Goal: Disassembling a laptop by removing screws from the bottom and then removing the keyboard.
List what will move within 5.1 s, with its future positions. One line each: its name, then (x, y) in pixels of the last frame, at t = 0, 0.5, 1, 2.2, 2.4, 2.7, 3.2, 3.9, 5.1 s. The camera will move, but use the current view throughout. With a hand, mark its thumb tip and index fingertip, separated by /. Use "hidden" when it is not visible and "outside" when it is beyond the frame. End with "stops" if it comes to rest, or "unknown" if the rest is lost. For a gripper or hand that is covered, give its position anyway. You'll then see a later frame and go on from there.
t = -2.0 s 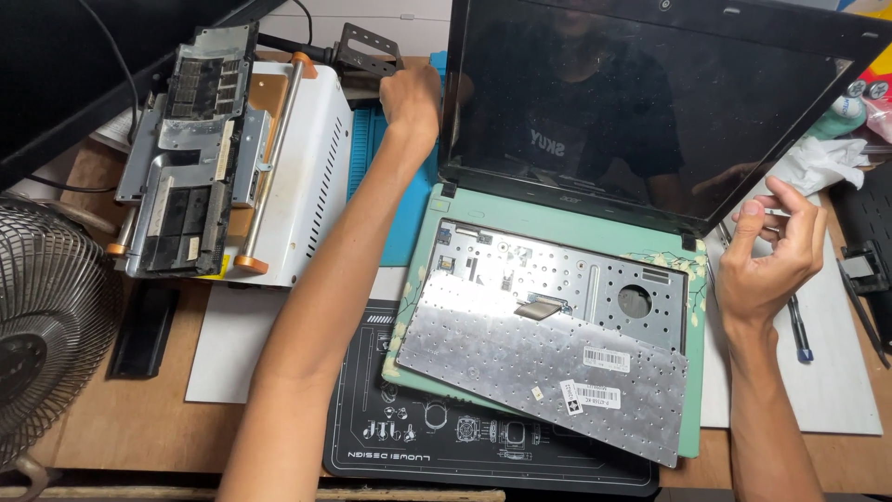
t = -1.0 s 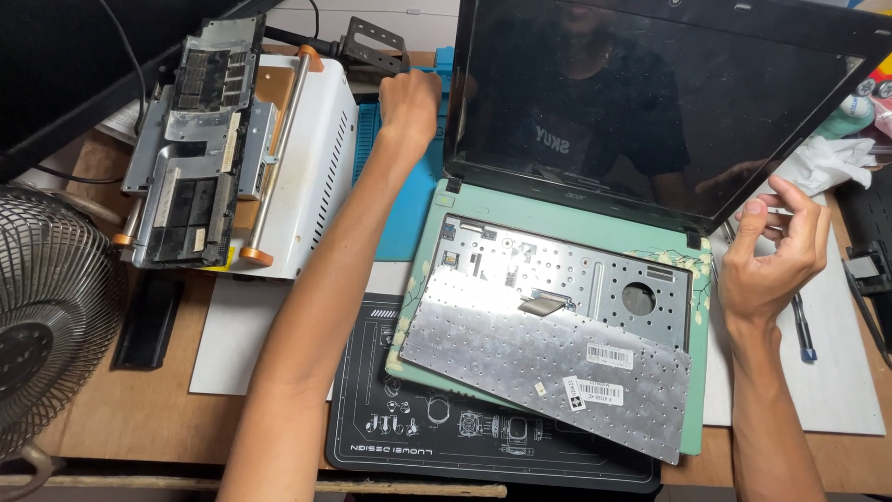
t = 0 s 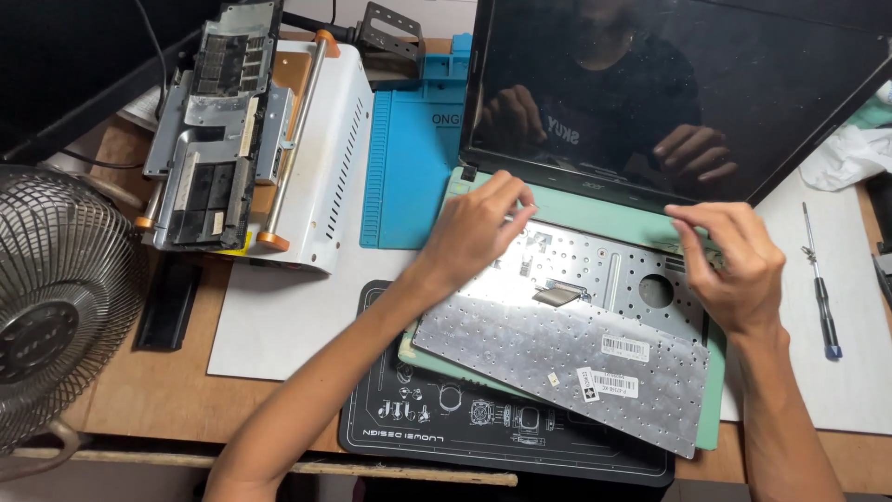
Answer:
left hand: (530, 210)/(527, 211) (627, 242)/(626, 245) (615, 236)/(614, 241) (456, 175)/(453, 180) (451, 173)/(449, 180) stops
right hand: (679, 217)/(677, 209) (642, 242)/(635, 231) (634, 238)/(628, 237) (604, 250)/(598, 244) (602, 250)/(597, 245) (603, 250)/(602, 248) (600, 269)/(604, 255) (602, 273)/(598, 251) (601, 260)/(594, 251)

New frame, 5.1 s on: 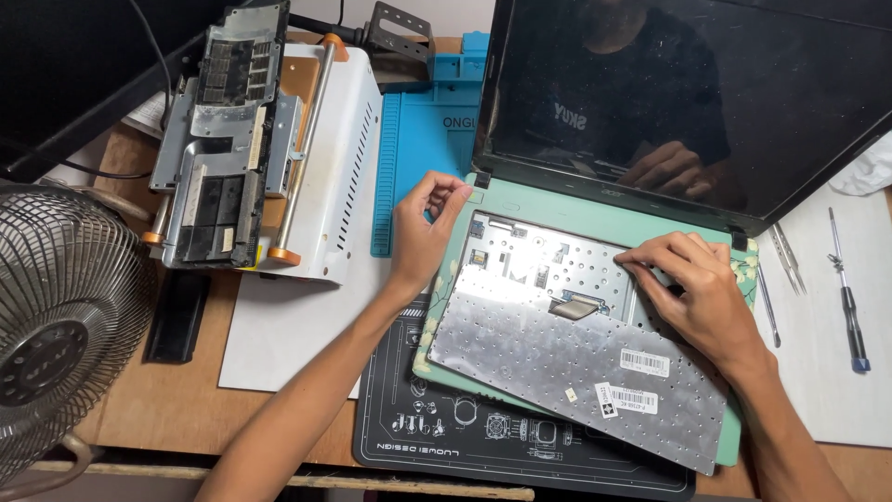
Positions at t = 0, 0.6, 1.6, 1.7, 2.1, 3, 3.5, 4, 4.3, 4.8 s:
right hand: (626, 274)/(620, 265) (654, 288)/(620, 266) (649, 295)/(623, 272) (650, 293)/(623, 270) (634, 294)/(617, 273) (628, 292)/(616, 276) (642, 282)/(623, 266) (625, 272)/(624, 261) (628, 279)/(626, 266) (614, 300)/(621, 266)

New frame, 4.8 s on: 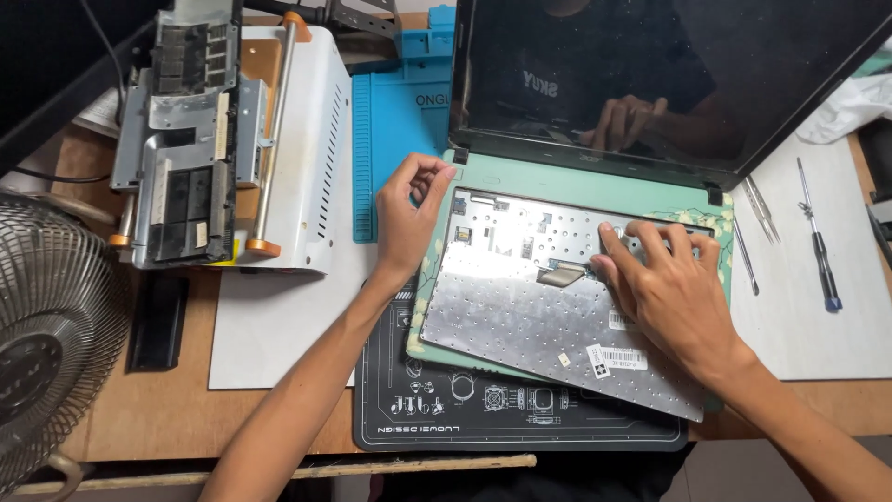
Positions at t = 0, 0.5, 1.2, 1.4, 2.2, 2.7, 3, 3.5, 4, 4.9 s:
right hand: (599, 264)/(604, 228) (584, 255)/(602, 237) (624, 259)/(601, 223) (639, 260)/(603, 226) (610, 240)/(604, 228) (610, 232)/(613, 228) (624, 228)/(618, 228) (623, 234)/(619, 230) (622, 255)/(608, 235) (645, 256)/(606, 230)

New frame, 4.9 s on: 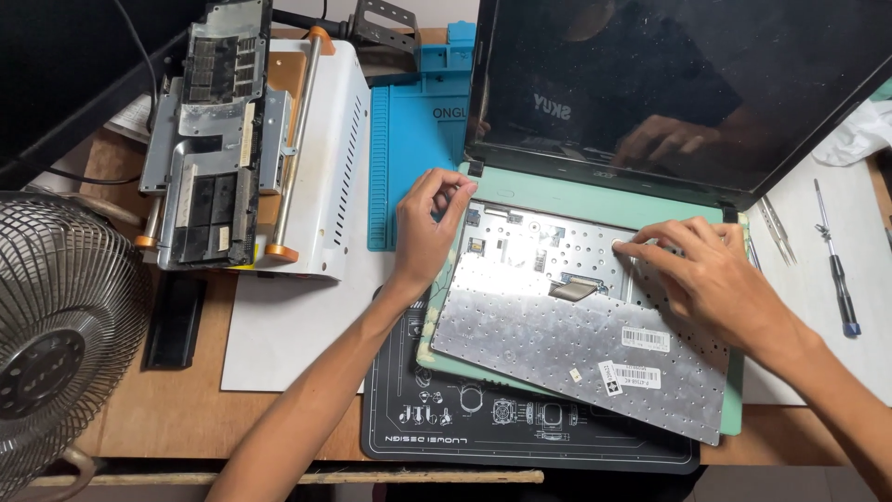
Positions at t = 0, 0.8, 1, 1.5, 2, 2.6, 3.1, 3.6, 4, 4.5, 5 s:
left hand: (471, 187)/(472, 193) (471, 187)/(470, 194) (471, 187)/(470, 194) (471, 186)/(470, 194) (471, 186)/(470, 194) (470, 188)/(476, 194) (486, 245)/(526, 220) (501, 258)/(537, 222) (508, 252)/(532, 222) (526, 253)/(511, 255) (548, 265)/(553, 283)
right hand: (658, 272)/(619, 246) (613, 288)/(613, 247) (614, 291)/(613, 248) (615, 292)/(613, 251) (619, 293)/(618, 261) (660, 301)/(635, 287) (756, 290)/(740, 278) (759, 291)/(748, 276) (756, 289)/(748, 274) (742, 285)/(741, 274) (743, 286)/(741, 275)

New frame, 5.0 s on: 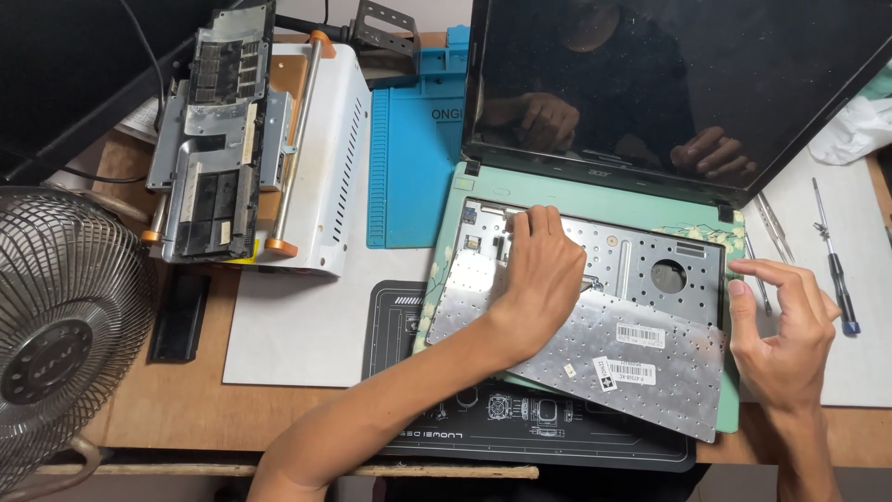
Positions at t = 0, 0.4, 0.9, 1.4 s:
left hand: (545, 263)/(549, 281) (503, 229)/(518, 243) (490, 219)/(532, 219) (535, 222)/(523, 222)

